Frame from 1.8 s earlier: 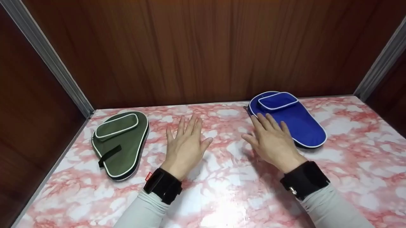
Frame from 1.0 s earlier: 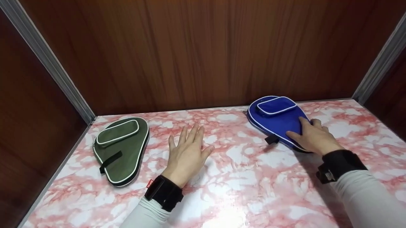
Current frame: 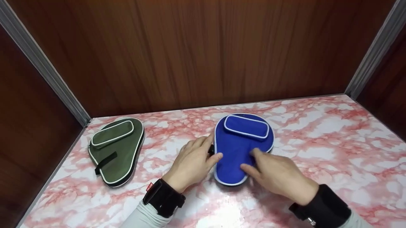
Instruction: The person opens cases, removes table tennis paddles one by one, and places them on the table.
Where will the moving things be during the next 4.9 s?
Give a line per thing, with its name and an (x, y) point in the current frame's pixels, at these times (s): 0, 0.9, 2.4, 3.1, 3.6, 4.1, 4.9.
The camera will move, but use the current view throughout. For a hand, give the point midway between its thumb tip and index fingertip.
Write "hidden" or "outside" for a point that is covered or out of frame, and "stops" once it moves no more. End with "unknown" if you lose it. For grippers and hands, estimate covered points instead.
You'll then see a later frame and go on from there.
blue paddle case: (240, 147) (234, 157) (230, 162) stops
left hand: (220, 141) (220, 160) unknown
right hand: (249, 160) (257, 137) (246, 131) (255, 134) (268, 141) (271, 148) (276, 153)

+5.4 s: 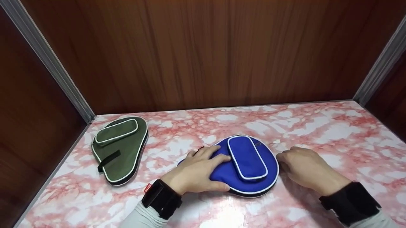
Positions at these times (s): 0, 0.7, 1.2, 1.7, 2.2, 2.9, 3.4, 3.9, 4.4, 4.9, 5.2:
blue paddle case: (234, 166) (234, 166) (234, 165) (231, 160) (232, 158) (231, 157) (231, 157) (230, 156) (235, 153) stops
left hand: (234, 170) (234, 170) (234, 168) (235, 164) (234, 165) (235, 163) (234, 162) (235, 161) (238, 178) (240, 180) (242, 178)
right hand: (285, 165) (284, 173) (284, 174) (280, 174) (277, 165) (275, 167) (268, 173) (262, 168) (273, 155) (270, 159) (265, 162)

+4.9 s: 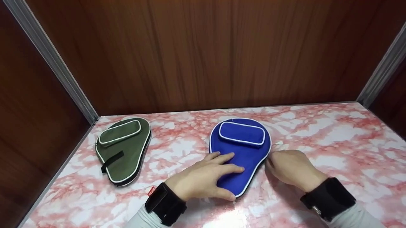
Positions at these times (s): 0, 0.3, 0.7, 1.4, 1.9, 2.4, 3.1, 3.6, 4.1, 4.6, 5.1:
left hand: (242, 181) (244, 179) (249, 176) (251, 172) (247, 176) (242, 174) (232, 165) stops
right hand: (273, 161) (267, 163) (265, 166) (261, 171) (263, 170) (265, 177) (267, 185) (264, 194) (250, 200) (241, 201) (230, 196)

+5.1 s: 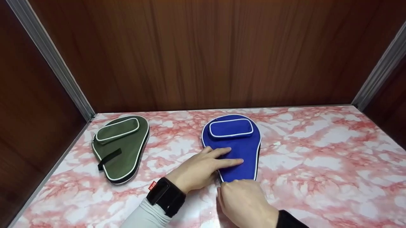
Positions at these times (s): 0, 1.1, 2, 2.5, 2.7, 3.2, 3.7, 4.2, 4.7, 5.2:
blue paddle case: (233, 151) (233, 150) (233, 150) (234, 151) (233, 151) (233, 148) (229, 148) (223, 149) (211, 150) (210, 150)
red table tennis paddle: hidden hidden hidden hidden hidden (255, 134) (255, 134) (255, 134) (255, 134) (236, 133)
left hand: (232, 163) (244, 154) (258, 160) (250, 157) (247, 155) (240, 151) (225, 146) (208, 150) (192, 153) (189, 157)
right hand: (228, 195) (261, 159) (276, 137) (273, 140) (272, 141) (270, 143) unknown

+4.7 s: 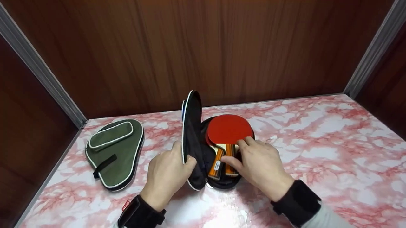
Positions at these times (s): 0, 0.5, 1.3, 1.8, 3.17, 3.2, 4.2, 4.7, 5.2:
red table tennis paddle: (230, 134) (231, 134) (228, 133) (229, 133) (312, 113) (312, 113) (313, 116) stops
left hand: (189, 153) (187, 158) (191, 161) stops
right hand: (234, 151) (233, 160) (249, 147) (251, 149) (327, 133) (328, 133) (333, 136) (333, 137) (331, 133)

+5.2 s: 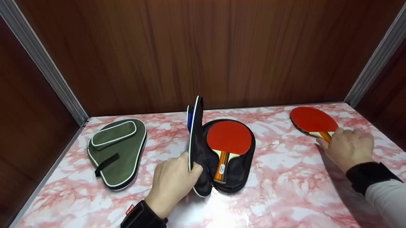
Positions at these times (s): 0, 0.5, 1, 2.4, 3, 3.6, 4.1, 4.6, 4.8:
red table tennis paddle: (228, 142) (228, 142) (228, 142) (228, 141) (228, 139) (228, 137) (233, 136) (260, 122) (275, 119)
right hand: (333, 140) (276, 135) (230, 159) (241, 166) (245, 156) (250, 152) (256, 150) (282, 142) (294, 137)

